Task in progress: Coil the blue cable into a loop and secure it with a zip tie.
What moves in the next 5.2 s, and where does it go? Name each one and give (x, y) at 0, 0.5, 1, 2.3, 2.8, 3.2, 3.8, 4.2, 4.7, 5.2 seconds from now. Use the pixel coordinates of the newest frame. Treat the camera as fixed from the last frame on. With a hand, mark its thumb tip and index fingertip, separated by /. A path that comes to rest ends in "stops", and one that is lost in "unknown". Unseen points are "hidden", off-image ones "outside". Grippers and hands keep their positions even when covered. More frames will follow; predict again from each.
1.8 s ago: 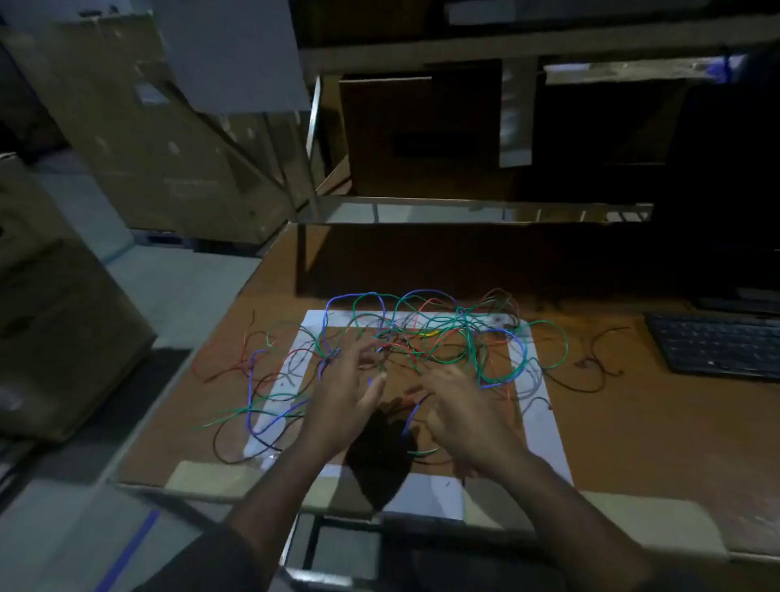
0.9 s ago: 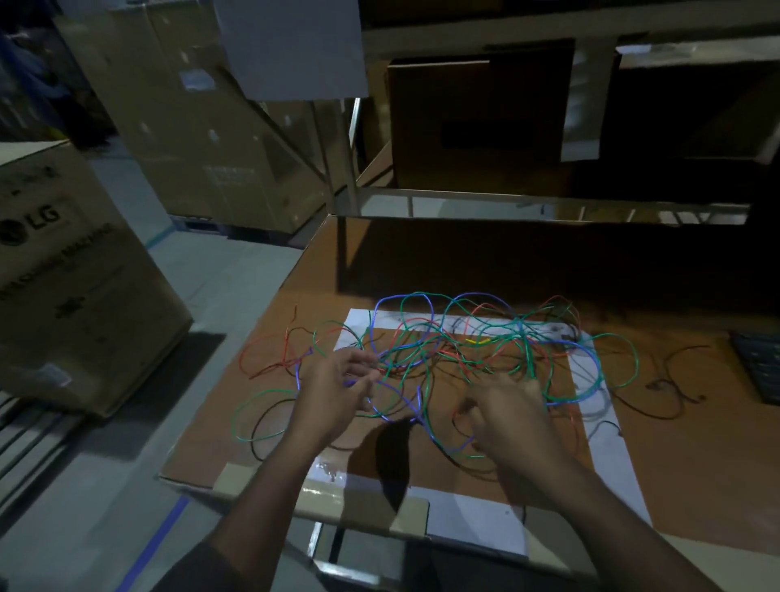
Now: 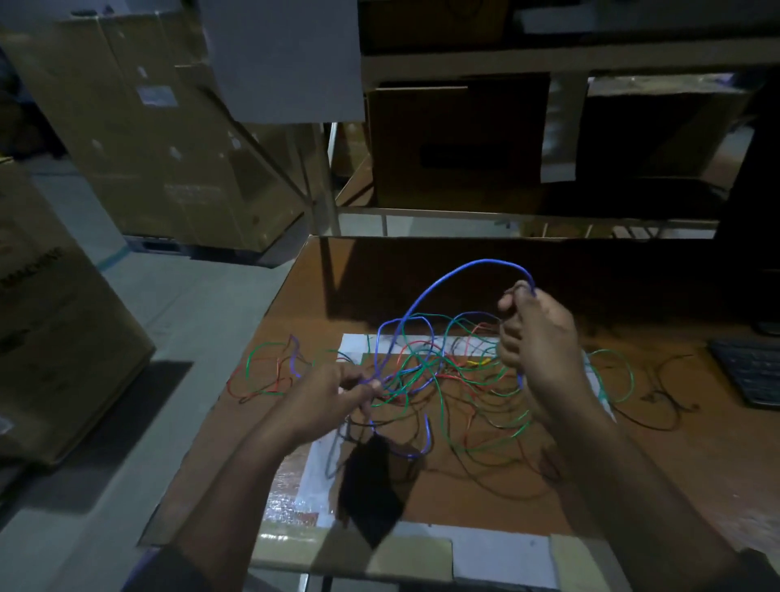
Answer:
blue cable: (427, 305) (422, 323) (407, 340) (409, 332) (413, 336) (405, 316) (385, 321) (427, 314) (451, 328) (417, 291)
left hand: (377, 381)/(371, 401) (397, 307)/(413, 338) (373, 346)/(373, 359) (372, 258)/(395, 269) (402, 294)/(421, 323) (387, 277)/(395, 290) (360, 258)/(392, 245) (424, 297)/(452, 291) (441, 298)/(454, 307) (394, 241)/(405, 244)
right hand: (520, 284)/(501, 305) (454, 365)/(484, 310) (445, 294)/(444, 324) (421, 358)/(420, 377) (442, 314)/(448, 337) (461, 294)/(468, 325) (410, 386)/(417, 393) (435, 306)/(447, 325) (509, 292)/(501, 328) (488, 357)/(491, 361)

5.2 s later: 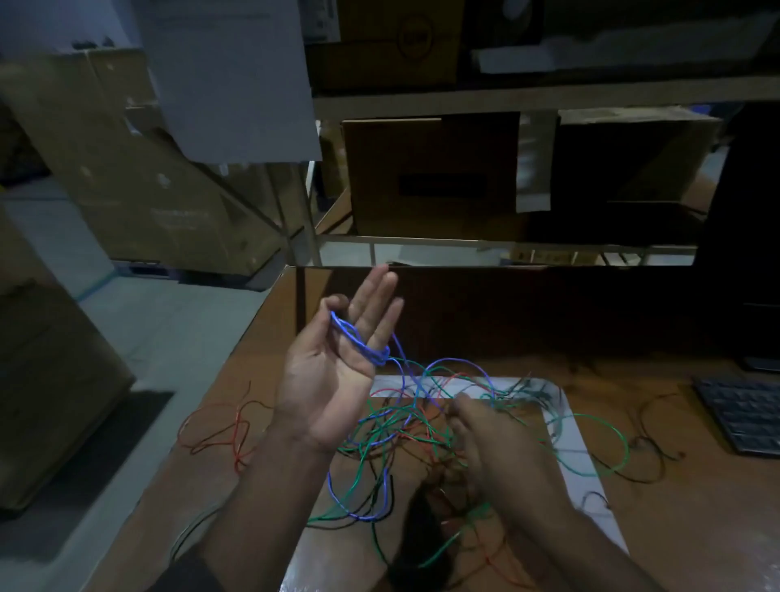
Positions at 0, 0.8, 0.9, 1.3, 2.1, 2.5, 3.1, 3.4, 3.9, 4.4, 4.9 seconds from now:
blue cable: (366, 345) (410, 376) (410, 377) (337, 327) (413, 369) (370, 345) (361, 321) (394, 350) (353, 317) (365, 326) (413, 367)
left hand: (337, 294)/(343, 300) (412, 350)/(415, 383) (405, 347)/(392, 377) (314, 291)/(312, 291) (406, 343)/(422, 369) (357, 306)/(400, 305) (360, 288)/(382, 299) (405, 337)/(415, 362) (332, 285)/(362, 280) (373, 305)/(406, 316) (411, 346)/(423, 374)
right hand: (448, 413)/(452, 416) (424, 347)/(450, 356) (433, 338)/(455, 357) (465, 378)/(467, 397) (432, 328)/(451, 348) (461, 361)/(474, 388) (400, 422)/(411, 421) (413, 371)/(428, 380) (468, 349)/(477, 375) (400, 433)/(393, 425) (427, 360)/(463, 341)

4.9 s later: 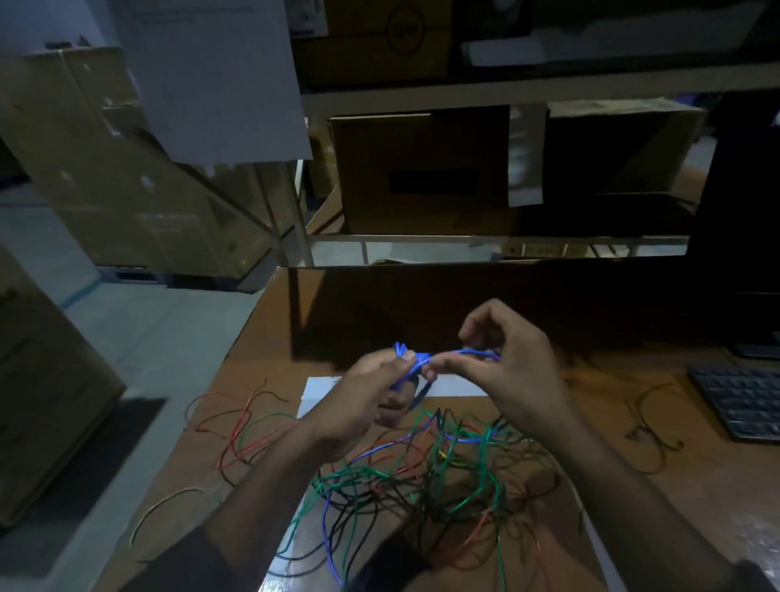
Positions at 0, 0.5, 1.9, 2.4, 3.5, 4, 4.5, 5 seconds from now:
blue cable: (414, 369) (379, 337) (348, 317) (408, 363) (311, 310) (325, 312) (392, 360) (348, 338)
left hand: (411, 347)/(425, 375) (352, 295)/(365, 302) (350, 292)/(378, 293) (412, 352)/(430, 369) (292, 270)/(295, 272) (328, 282)/(366, 277) (395, 343)/(407, 372) (327, 300)/(331, 317)
right hand: (428, 360)/(465, 340) (448, 367)/(469, 397) (406, 417)/(419, 424) (451, 316)/(465, 322) (456, 374)/(460, 390) (390, 454)/(397, 447) (429, 332)/(438, 351) (419, 402)/(432, 417)

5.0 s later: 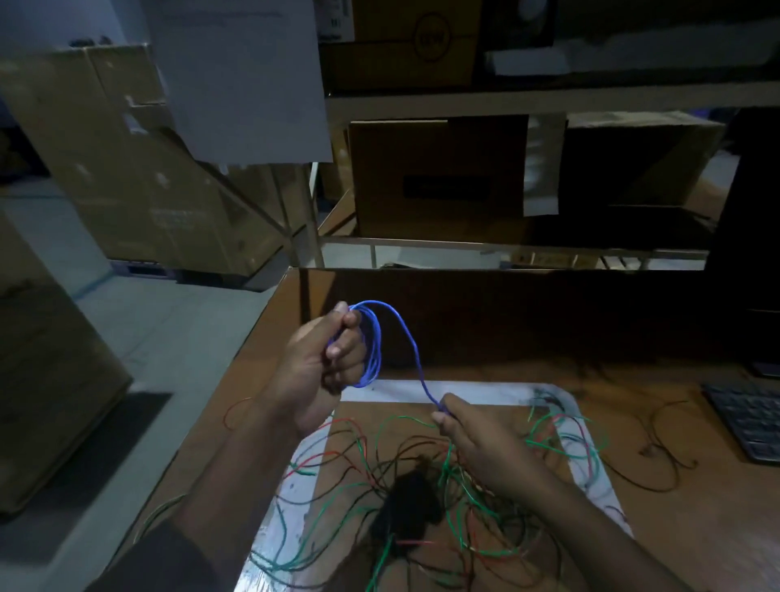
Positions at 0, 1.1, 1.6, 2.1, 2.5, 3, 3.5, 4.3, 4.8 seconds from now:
blue cable: (363, 342) (355, 326) (404, 350) (416, 366) (419, 365) (419, 358) (418, 348) (419, 360) (425, 362)
left hand: (344, 303)/(349, 320) (357, 296)/(380, 301) (400, 333)/(417, 360) (409, 338)/(414, 369) (410, 322)/(419, 359) (408, 317)/(425, 344) (394, 304)/(416, 335) (394, 317)/(414, 350) (415, 326)/(433, 356)
right hand: (432, 409)/(444, 424) (389, 439)/(394, 441) (440, 327)/(448, 349) (440, 326)/(412, 315) (448, 312)/(417, 324) (444, 302)/(419, 316) (435, 323)/(426, 287) (440, 317)/(416, 309) (441, 314)/(427, 328)

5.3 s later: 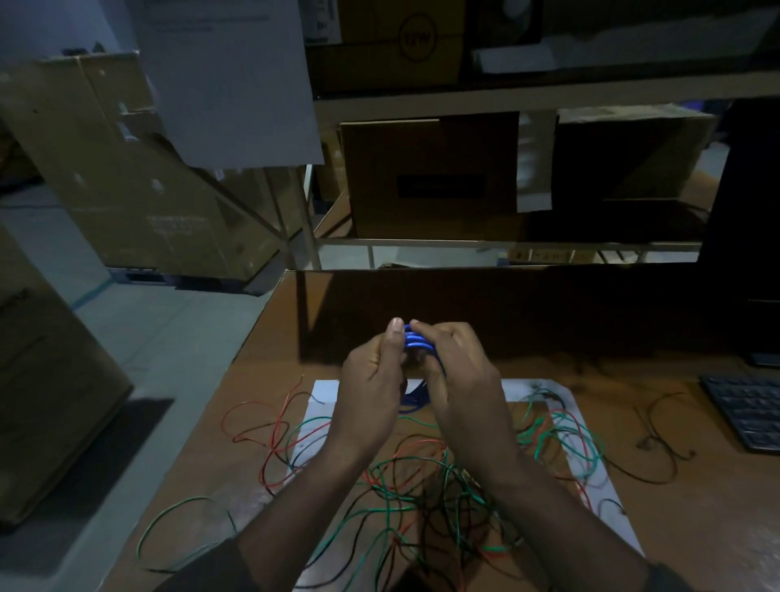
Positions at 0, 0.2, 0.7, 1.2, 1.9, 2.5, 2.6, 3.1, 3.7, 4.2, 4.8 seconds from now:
blue cable: (416, 366) (420, 365) (435, 368) (473, 363) (514, 395) (504, 391) (506, 392) (541, 422) (627, 440) (668, 437) (656, 438)
thin black tie: (651, 414) (651, 414) (651, 414) (651, 414) (651, 414) (651, 414) (651, 414) (651, 414) (651, 414) (651, 414) (673, 415)
left hand: (397, 318)/(431, 348) (401, 319)/(429, 358) (429, 321)/(426, 331) (458, 313)/(471, 341) (509, 353)/(512, 385) (474, 348)/(490, 384) (477, 350)/(493, 385) (527, 381)/(540, 418) (628, 389)/(634, 424) (650, 392)/(653, 428) (629, 399)/(642, 436)
right hand: (425, 349)/(414, 317) (428, 348)/(408, 329) (446, 346)/(427, 334) (479, 344)/(463, 330) (526, 352)/(501, 352) (532, 358)/(504, 358) (534, 356)/(506, 373) (569, 369)/(540, 393) (659, 403)/(619, 413) (705, 434)/(699, 426) (702, 435)/(700, 433)

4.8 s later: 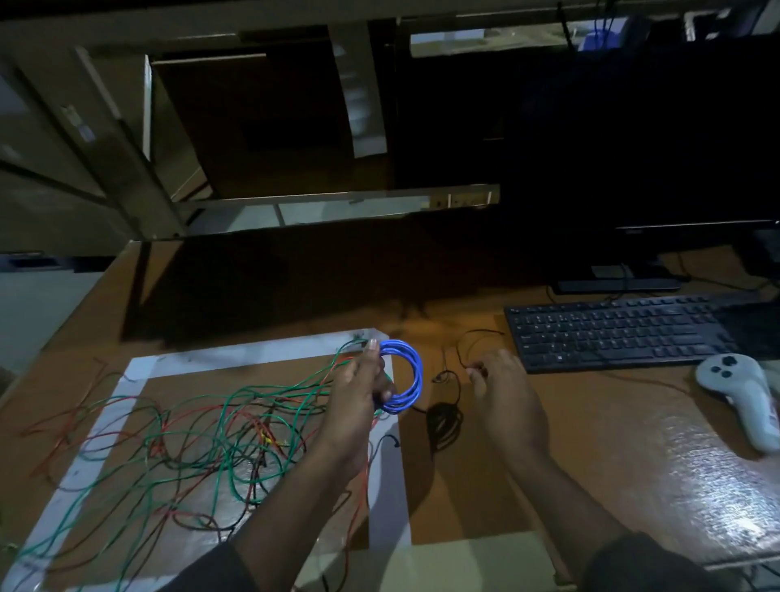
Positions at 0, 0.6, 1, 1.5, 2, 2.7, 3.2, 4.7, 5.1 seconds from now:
blue cable: (394, 376) (329, 322) (319, 324) (325, 349) (319, 357) (327, 361) (328, 360) (342, 387) (327, 365)
thin black tie: (461, 349) (364, 381) (344, 361) (329, 327) (302, 315) (361, 346) (357, 330) (362, 346) (355, 325)
left hand: (376, 341)/(380, 376) (308, 287)/(319, 316) (298, 286)/(311, 310) (307, 301)/(318, 338) (301, 309)/(319, 337) (315, 310)/(335, 322) (320, 308)/(338, 322) (350, 321)/(366, 334) (327, 322)/(344, 329)
right hand: (471, 365)/(473, 363) (395, 386)/(380, 384) (379, 366)/(362, 363) (362, 352)/(353, 341) (333, 369)/(318, 357) (363, 327)/(379, 300) (352, 315)/(366, 287) (360, 326)/(356, 320) (372, 325)/(387, 294)

